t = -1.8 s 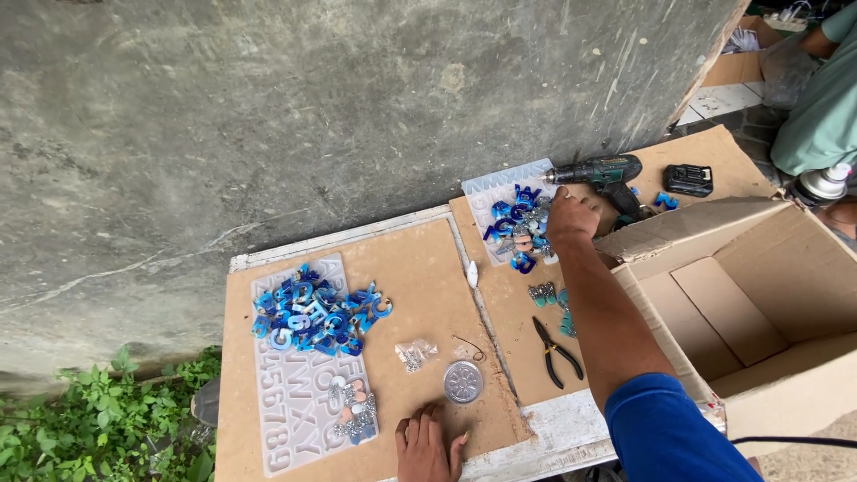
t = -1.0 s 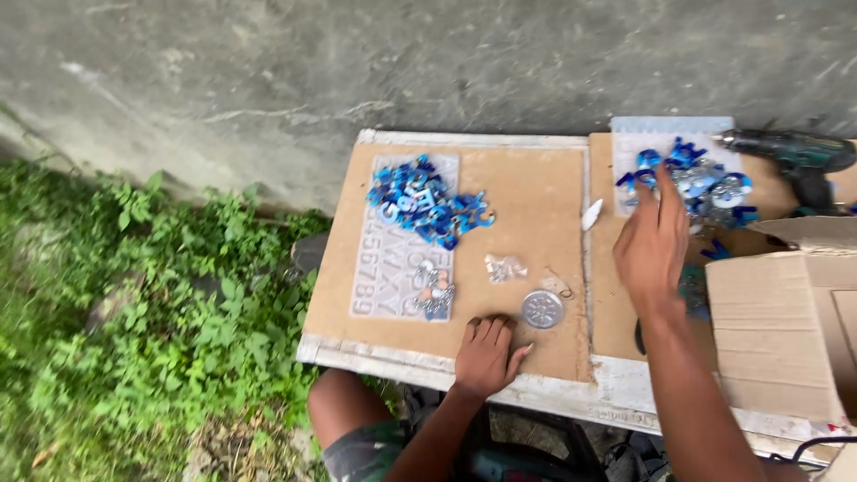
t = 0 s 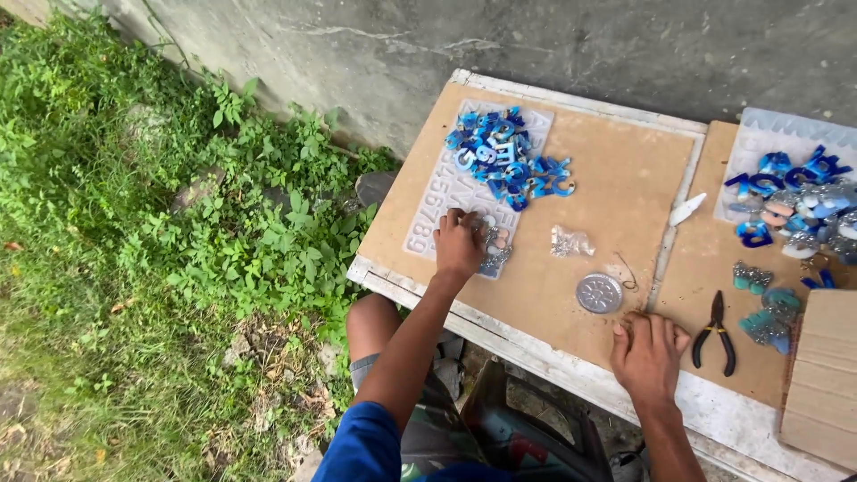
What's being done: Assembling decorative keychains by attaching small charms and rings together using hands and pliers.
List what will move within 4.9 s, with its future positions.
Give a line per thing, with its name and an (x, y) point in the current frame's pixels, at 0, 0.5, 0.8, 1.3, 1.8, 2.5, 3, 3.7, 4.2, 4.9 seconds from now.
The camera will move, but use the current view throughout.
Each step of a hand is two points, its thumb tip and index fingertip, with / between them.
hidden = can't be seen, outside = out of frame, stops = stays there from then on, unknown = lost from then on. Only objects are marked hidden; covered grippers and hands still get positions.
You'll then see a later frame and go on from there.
white and silver glitter resin charm: hidden (485, 218) (516, 221) (576, 240) (556, 259) (556, 262) (558, 258) stops
left hand: (483, 225)/(476, 212) (486, 220)/(492, 211) (529, 224)/(531, 215) (578, 249)/(589, 233) (557, 263)/(560, 257) stops
right hand: (621, 325)/(628, 320) (619, 324)/(627, 320) (619, 324)/(628, 318) (615, 324)/(630, 317) (617, 324)/(632, 316) (601, 268)/(604, 260) (580, 252)/(575, 248) (578, 246)/(577, 246) (584, 248)/(581, 244) (597, 240)/(590, 231)

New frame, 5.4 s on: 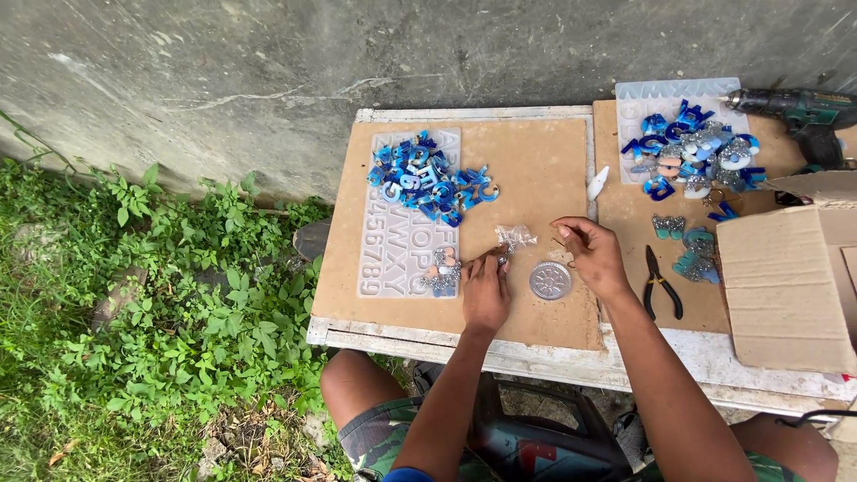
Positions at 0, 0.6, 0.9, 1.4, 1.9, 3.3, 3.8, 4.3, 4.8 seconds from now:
tiny silver eye screw: (553, 225) (577, 288) (581, 292) (590, 283) (582, 286) (559, 284) stops
right hand: (562, 227)/(554, 223) (585, 291)/(581, 289) (586, 296)/(588, 285) (592, 286)/(591, 281) (588, 287)/(585, 282) (561, 289)/(563, 288) stops

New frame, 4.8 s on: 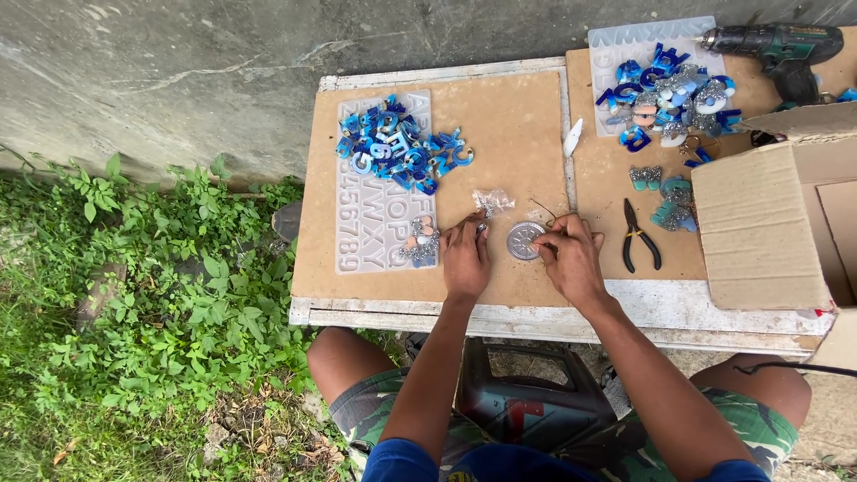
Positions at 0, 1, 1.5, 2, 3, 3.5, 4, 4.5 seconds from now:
white and silver glitter resin charm: (481, 228) (513, 245) (513, 247) (515, 244) (527, 235) stops
left hand: (488, 229)/(483, 230) (517, 247)/(510, 250) (517, 246)/(509, 248) (517, 246)/(512, 244) (510, 223)/(529, 235) (520, 220)/(540, 236) (518, 221)/(536, 238) (526, 226)/(537, 238)
right hand: (535, 248)/(538, 248) (537, 250)/(537, 249) (537, 251)/(538, 250) (536, 246)/(537, 244) (555, 230)/(547, 230) (555, 236)/(551, 237) stops

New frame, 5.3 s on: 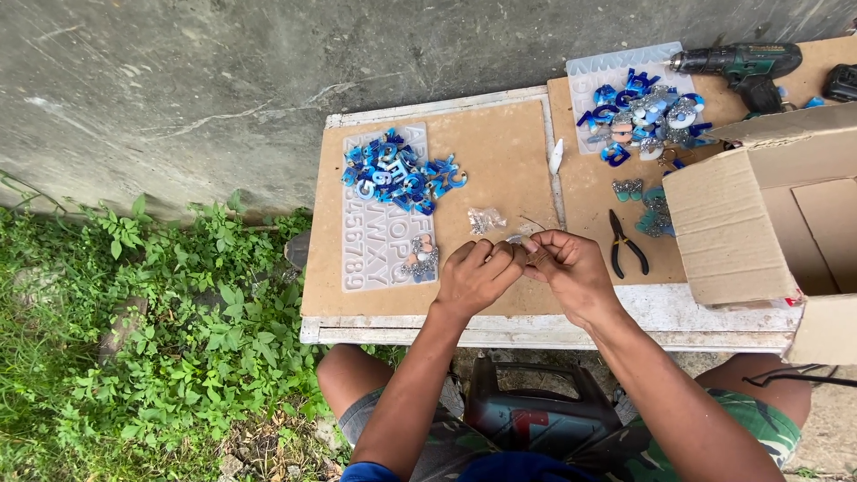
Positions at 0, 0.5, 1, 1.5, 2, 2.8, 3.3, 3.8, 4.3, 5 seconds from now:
black and yellow needle-nose pliers: (621, 242) (621, 242) (621, 240) (632, 245) (567, 254) (538, 261) (539, 262) stops
white and silver glitter resin charm: (516, 245) (509, 242) (504, 234) (501, 229) (502, 228) (502, 232) (506, 234) (505, 231) (510, 229) (507, 238)
tiny silver eye screw: (522, 241) (517, 238) (519, 228) (518, 226) (516, 224) (515, 228) (519, 228) stops
left hand: (509, 253)/(516, 257) (502, 241)/(506, 243) (505, 238)/(516, 232) (502, 231)/(514, 221) (488, 219)/(504, 220) (487, 222)/(505, 222) (494, 228)/(505, 220) (505, 235)/(509, 225) (493, 220)/(511, 226) (496, 216)/(505, 221)
right hand: (528, 243)/(525, 248) (543, 226)/(527, 223) (595, 260)/(629, 252) (613, 248)/(635, 263) (557, 258)/(542, 263) (530, 264)/(522, 282) (535, 263)/(529, 279) (537, 262)/(537, 285) stops

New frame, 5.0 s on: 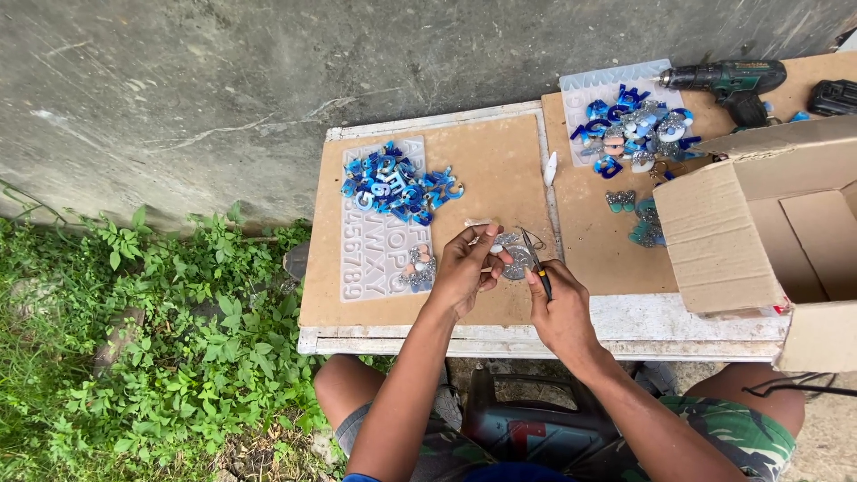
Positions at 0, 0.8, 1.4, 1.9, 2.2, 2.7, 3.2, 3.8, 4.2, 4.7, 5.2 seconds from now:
left hand: (491, 224)/(500, 229) (475, 216)/(497, 235) (508, 243)/(509, 228) (497, 229)/(487, 222) (508, 238)/(504, 211) (498, 228)/(498, 222) (490, 218)/(501, 227) (513, 238)/(511, 216) (497, 220)/(504, 253) (517, 242)/(510, 237) (510, 229)/(513, 253)

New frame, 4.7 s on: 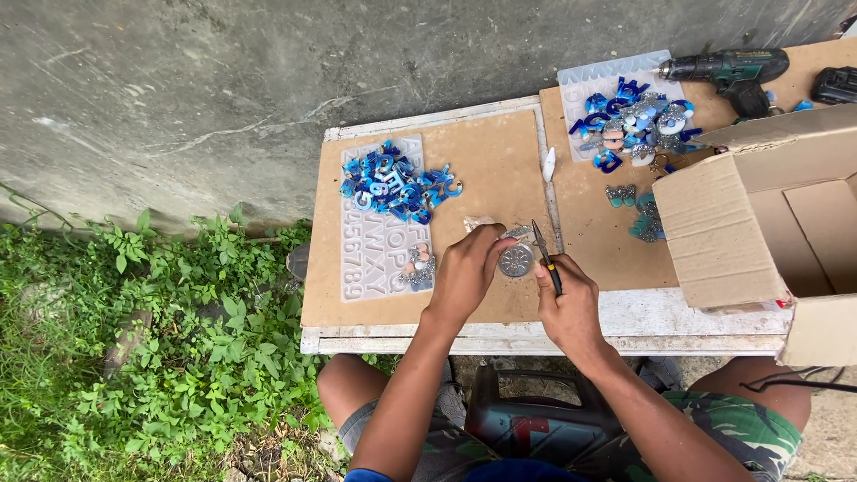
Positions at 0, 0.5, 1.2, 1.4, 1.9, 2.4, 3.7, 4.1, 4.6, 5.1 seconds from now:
left hand: (514, 241)/(507, 236) (507, 227)/(510, 252) (496, 215)/(511, 247) (504, 220)/(511, 245) (511, 238)/(506, 234) (509, 227)/(514, 248) (515, 247)/(515, 248) (508, 242)/(515, 236) (506, 235)/(507, 222) (508, 233)/(516, 230)

